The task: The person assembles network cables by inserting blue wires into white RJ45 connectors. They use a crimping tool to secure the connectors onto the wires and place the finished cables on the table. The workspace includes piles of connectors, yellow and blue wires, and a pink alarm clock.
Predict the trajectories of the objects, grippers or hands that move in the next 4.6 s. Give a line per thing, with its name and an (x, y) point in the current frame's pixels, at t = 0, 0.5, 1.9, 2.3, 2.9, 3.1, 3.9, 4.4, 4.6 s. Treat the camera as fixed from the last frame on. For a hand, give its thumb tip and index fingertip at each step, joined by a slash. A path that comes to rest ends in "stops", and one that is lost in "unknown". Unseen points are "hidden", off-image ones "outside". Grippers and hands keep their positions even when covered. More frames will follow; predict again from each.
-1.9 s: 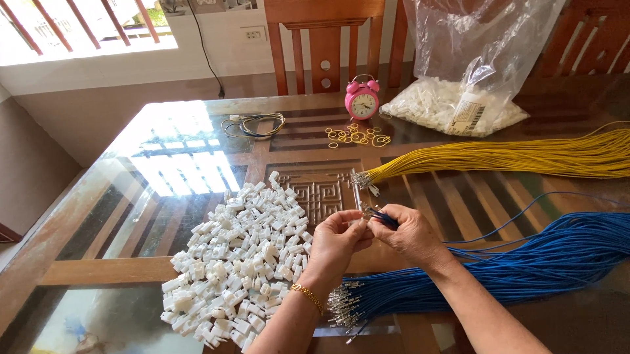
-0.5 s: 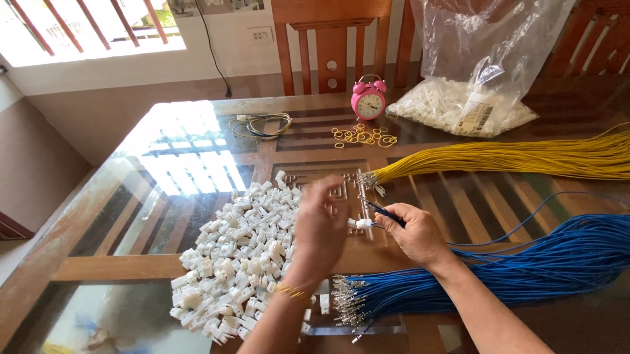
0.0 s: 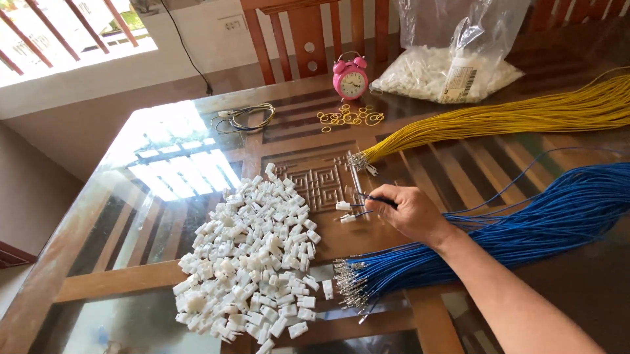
small bunch of blue wires: (388, 203) (378, 196) (384, 195) (387, 196) (386, 189) (388, 191) (390, 198) stops
white plastic connector: hidden hidden (350, 200) (362, 208) (346, 194) (349, 200) (353, 204) (360, 204) (360, 205)
right hand: (366, 203)/(368, 207) (371, 201)/(372, 197) (372, 199)/(374, 205) (370, 200)/(370, 204) (376, 192)/(373, 196) (377, 195)/(374, 202) (373, 202)/(377, 209) stops

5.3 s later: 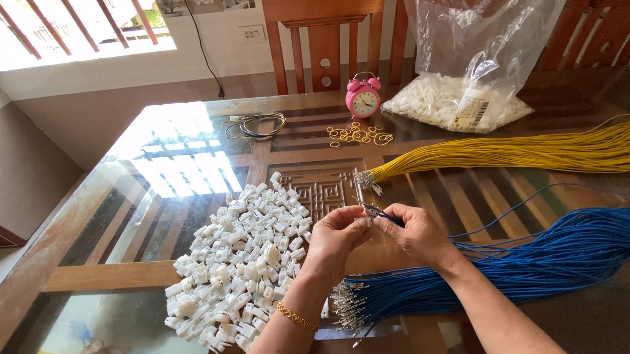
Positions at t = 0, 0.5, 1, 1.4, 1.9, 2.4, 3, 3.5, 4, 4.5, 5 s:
small bunch of blue wires: (393, 219) (392, 222) (395, 212) (386, 216) (389, 208) (391, 207) (389, 210) (390, 216) (395, 209) (399, 206) (404, 208)
white plastic connector: (365, 221) (363, 222) (349, 216) (349, 218) hidden hidden hidden hidden hidden hidden hidden
white plastic connector: hidden hidden hidden hidden hidden (328, 202) (352, 209) stops
left hand: (367, 220)/(363, 207) (364, 221)/(360, 208) (335, 213)/(333, 194) (317, 226)/(321, 212) (315, 242)/(317, 240) (323, 192)/(330, 186) (348, 206)/(352, 201) (357, 210)/(361, 207) (352, 210)/(356, 207) (357, 213)/(360, 203) (358, 217)/(351, 195)
right hand: (376, 221)/(377, 230) (375, 223)/(376, 233) (384, 211)/(385, 208) (378, 219)/(377, 221) (385, 212)/(384, 216) (384, 204)/(379, 220) (379, 210)/(378, 225) (373, 219)/(370, 221) (378, 213)/(377, 214) (383, 207)/(383, 215) (385, 210)/(400, 221)

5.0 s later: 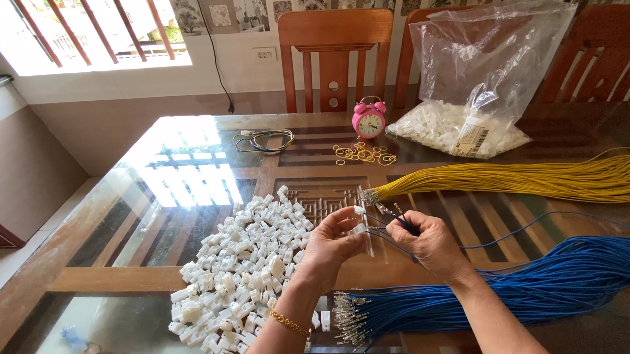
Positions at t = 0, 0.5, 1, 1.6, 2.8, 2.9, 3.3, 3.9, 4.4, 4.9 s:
small bunch of blue wires: (407, 226) (406, 228) (404, 229) (403, 228) (399, 229) (400, 228) (390, 232) (388, 229) (393, 223) (396, 225)
white plastic connector: (359, 229) (360, 229) (362, 230) (364, 233) (365, 230) (367, 227) (349, 251) (353, 225) hidden hidden
white plastic connector: hidden hidden hidden hidden hidden hidden hidden hidden (331, 234) (363, 220)
left hand: (363, 233)/(356, 212) (365, 234)/(358, 212) (358, 229)/(353, 211) (361, 232)/(355, 215) (344, 221)/(334, 202) (332, 218)/(322, 195) (327, 257)/(334, 242) (332, 344)/(331, 307) (334, 249)/(338, 229) (361, 221)/(360, 214)
right hand: (388, 227)/(403, 239) (387, 230)/(395, 240) (386, 237)/(388, 237) (383, 238)/(386, 237) (379, 227)/(379, 228) (383, 225)/(383, 224) (377, 233)/(374, 231) (383, 234)/(385, 235) (386, 228)/(384, 222) (386, 229)/(381, 222)

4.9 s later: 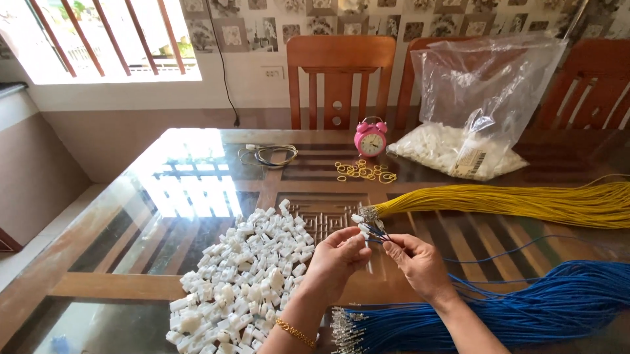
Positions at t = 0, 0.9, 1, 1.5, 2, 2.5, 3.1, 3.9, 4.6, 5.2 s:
white plastic connector: (363, 237) (362, 241) (360, 243) (364, 247) stops
left hand: (362, 238)/(360, 230) (361, 245)/(360, 229) (361, 246)/(359, 228) (363, 248)/(362, 231) (366, 248)/(361, 234) (372, 253)/(364, 236) (368, 250)/(364, 236) stops
right hand: (385, 247)/(381, 239) (392, 242)/(389, 243) (393, 242)/(390, 244) (387, 249)/(390, 255) (384, 251)/(389, 258) (381, 255)/(384, 261) (380, 252)/(384, 260) (382, 251)/(387, 260) (382, 251)/(387, 261) (380, 249)/(380, 255)

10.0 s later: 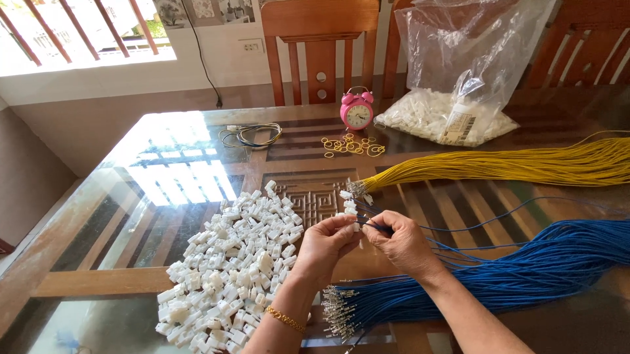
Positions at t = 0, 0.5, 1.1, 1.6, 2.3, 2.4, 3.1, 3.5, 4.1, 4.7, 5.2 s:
right hand: (362, 232)/(365, 232) (366, 230)/(368, 237) (361, 233)/(364, 237) (365, 228)/(366, 234) (366, 229)/(367, 232) (367, 228)/(368, 232) (369, 233)/(371, 239) (370, 233)/(372, 237) (373, 230)/(373, 239) (377, 228)/(378, 238) (373, 235)/(374, 236)

